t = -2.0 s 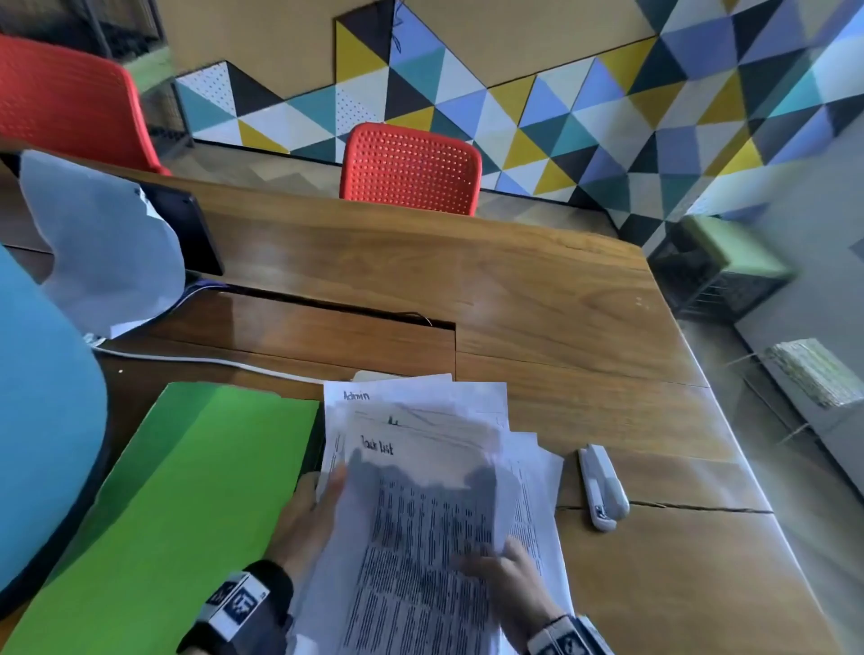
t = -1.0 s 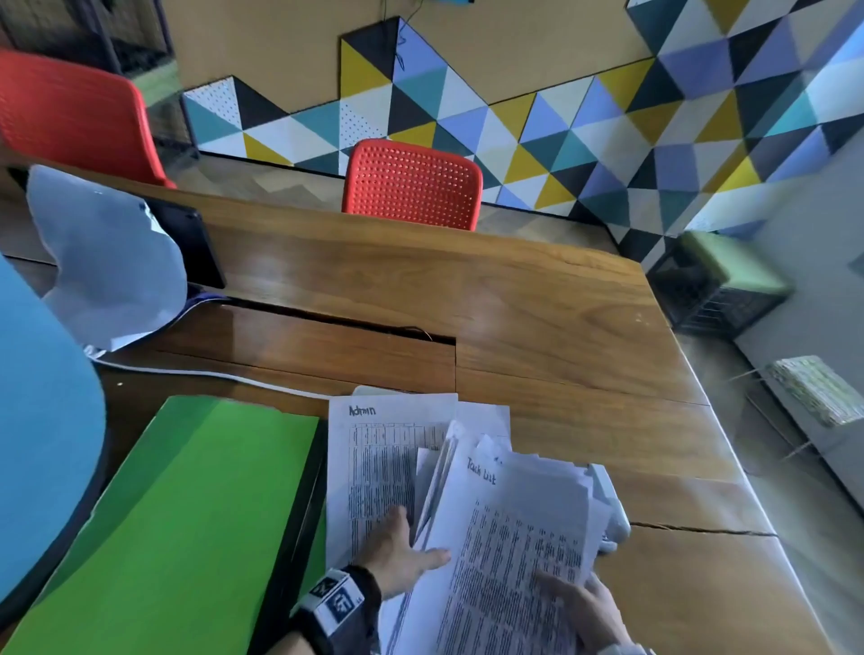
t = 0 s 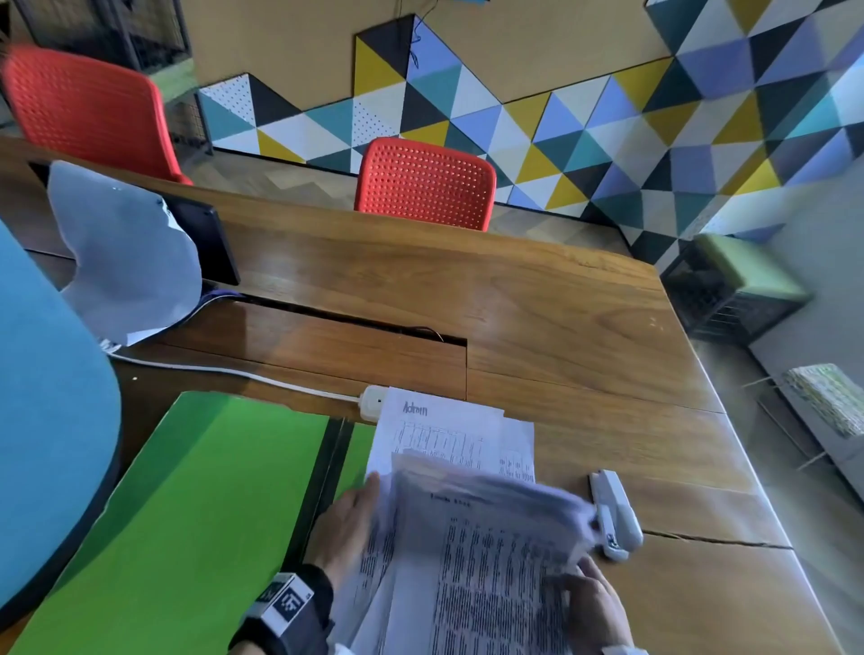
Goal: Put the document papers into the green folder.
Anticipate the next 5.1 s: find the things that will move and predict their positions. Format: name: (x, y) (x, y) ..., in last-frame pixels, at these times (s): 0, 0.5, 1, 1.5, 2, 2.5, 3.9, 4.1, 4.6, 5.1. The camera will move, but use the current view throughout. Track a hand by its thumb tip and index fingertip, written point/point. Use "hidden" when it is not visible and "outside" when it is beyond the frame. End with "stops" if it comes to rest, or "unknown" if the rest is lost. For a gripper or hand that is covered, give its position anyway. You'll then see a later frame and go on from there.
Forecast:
stack of printed papers: (473, 554) (461, 549) (462, 540) (486, 489) (493, 441) (520, 422) (493, 424) (488, 404) (464, 439) (483, 430)
left hand: (379, 468)/(375, 485) (415, 529)/(364, 490) (413, 529)/(396, 519) (423, 488)/(415, 453) (414, 463)/(388, 405) (420, 435)/(420, 424) (364, 438)/(358, 426) (370, 457)/(358, 432) (362, 452)/(352, 414) (380, 436)/(375, 411)

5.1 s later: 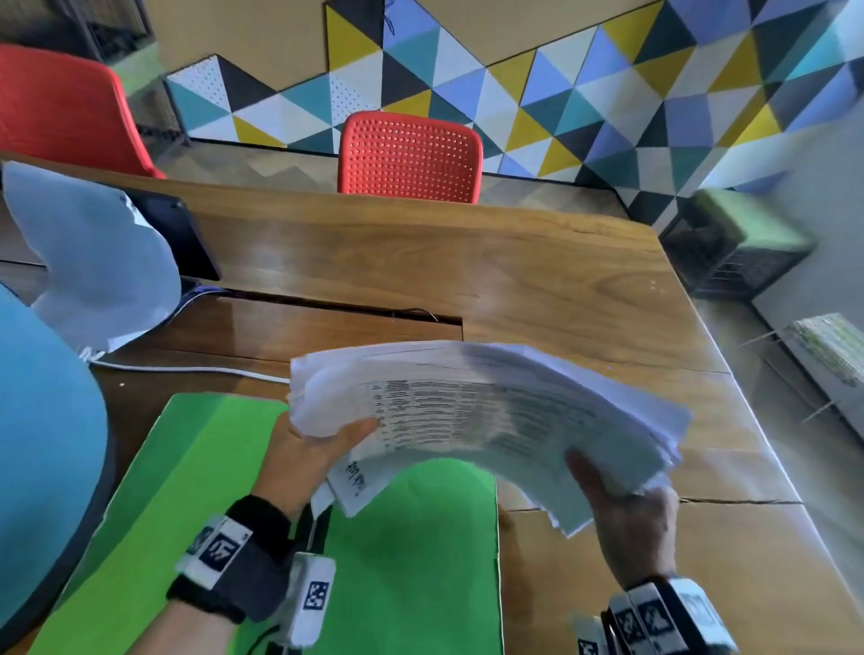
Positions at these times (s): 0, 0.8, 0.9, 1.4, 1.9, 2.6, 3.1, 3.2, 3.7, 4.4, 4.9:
stack of printed papers: (479, 412) (474, 419) (476, 429) (480, 425) (478, 426) (476, 423) (485, 424) (492, 417) (495, 430) (519, 413) (460, 411)
left hand: (372, 427)/(365, 401) (374, 397)/(367, 391) (382, 391)/(373, 384) (401, 387)/(393, 381) (382, 394)/(378, 402) (383, 318)/(366, 350) (399, 376)/(389, 374) (389, 389)/(382, 380) (413, 408)/(403, 396) (433, 432)/(416, 401) (434, 460)/(416, 429)
right hand: (568, 460)/(587, 464) (568, 454)/(589, 441) (586, 448)/(626, 415) (621, 449)/(608, 437) (569, 472)/(581, 459) (613, 465)/(605, 463) (574, 455)/(578, 465) (582, 464)/(600, 450) (554, 491)/(568, 473) (565, 449)/(562, 429) (477, 479)/(491, 490)

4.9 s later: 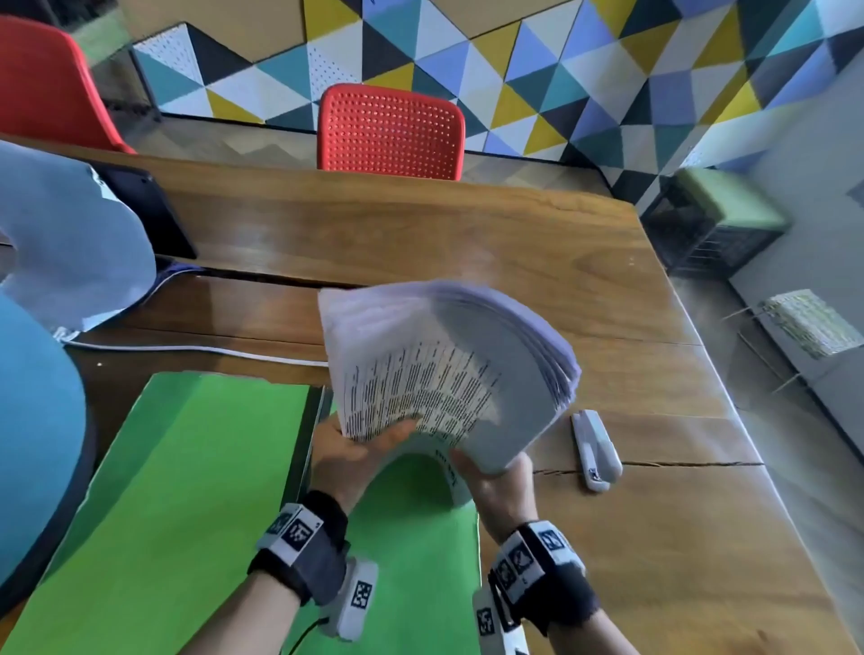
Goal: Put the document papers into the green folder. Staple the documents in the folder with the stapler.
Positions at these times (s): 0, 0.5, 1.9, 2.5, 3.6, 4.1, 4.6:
stack of printed papers: (439, 381) (423, 378) (461, 439) (430, 537) (429, 536) (432, 543) (437, 541)
white stapler: (595, 450) (595, 450) (595, 450) (595, 450) (595, 450) (589, 454) (523, 384)
left hand: (413, 427)/(395, 398) (400, 433)/(388, 420) (423, 385)/(410, 430) (404, 480)/(360, 484) (362, 411)/(371, 397) (371, 416)/(369, 421) (387, 415)/(386, 426)
right hand: (456, 446)/(469, 455) (467, 467)/(476, 476) (547, 367)/(645, 280) (466, 497)/(462, 498) (530, 406)/(549, 388) (579, 444)/(596, 459) (542, 347)/(522, 357)

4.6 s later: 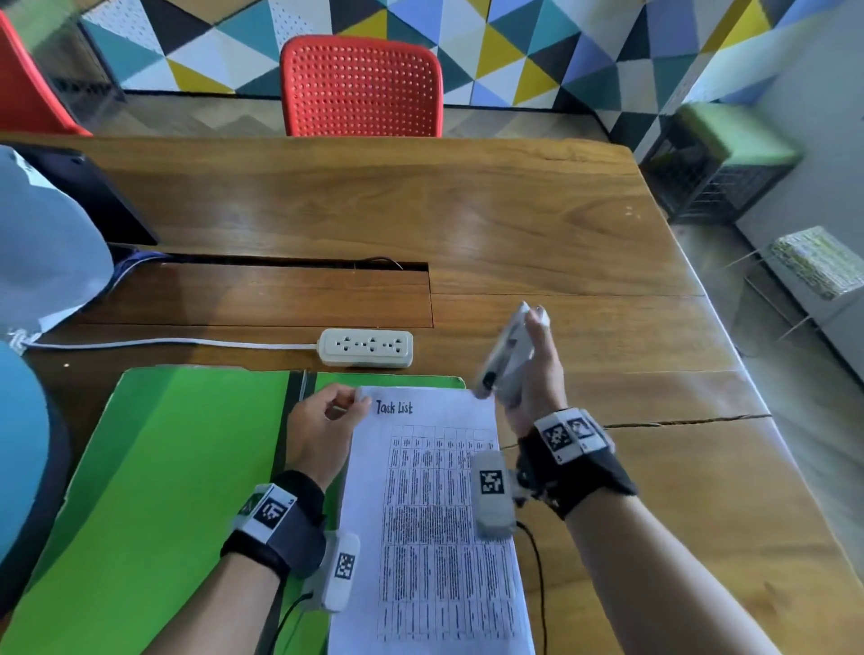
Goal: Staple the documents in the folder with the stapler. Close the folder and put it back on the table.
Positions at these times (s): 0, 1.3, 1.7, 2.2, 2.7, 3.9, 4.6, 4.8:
stack of printed papers: (429, 520) (432, 544) (428, 535) (420, 518) (421, 514) (471, 509) (464, 505) hidden
green folder: (286, 502) (286, 502) (286, 502) (286, 502) (286, 502) (366, 535) (397, 591) (456, 535)
white stapler: (509, 354) (397, 355) (401, 344) (593, 390) (599, 408) stops
left hand: (367, 397)/(367, 408) (366, 383)/(348, 379) (366, 455)/(344, 476) (348, 455)/(330, 462) (207, 460)/(185, 459) (183, 528)/(169, 543) (379, 446)/(372, 471) (452, 483)/(452, 485)
right hand: (526, 313)/(507, 325) (410, 311)/(398, 345) (412, 301)/(399, 324) (579, 382)/(600, 401) (537, 435)/(551, 433) (532, 486)/(547, 461) (509, 466)/(537, 436) (530, 445)/(531, 464)

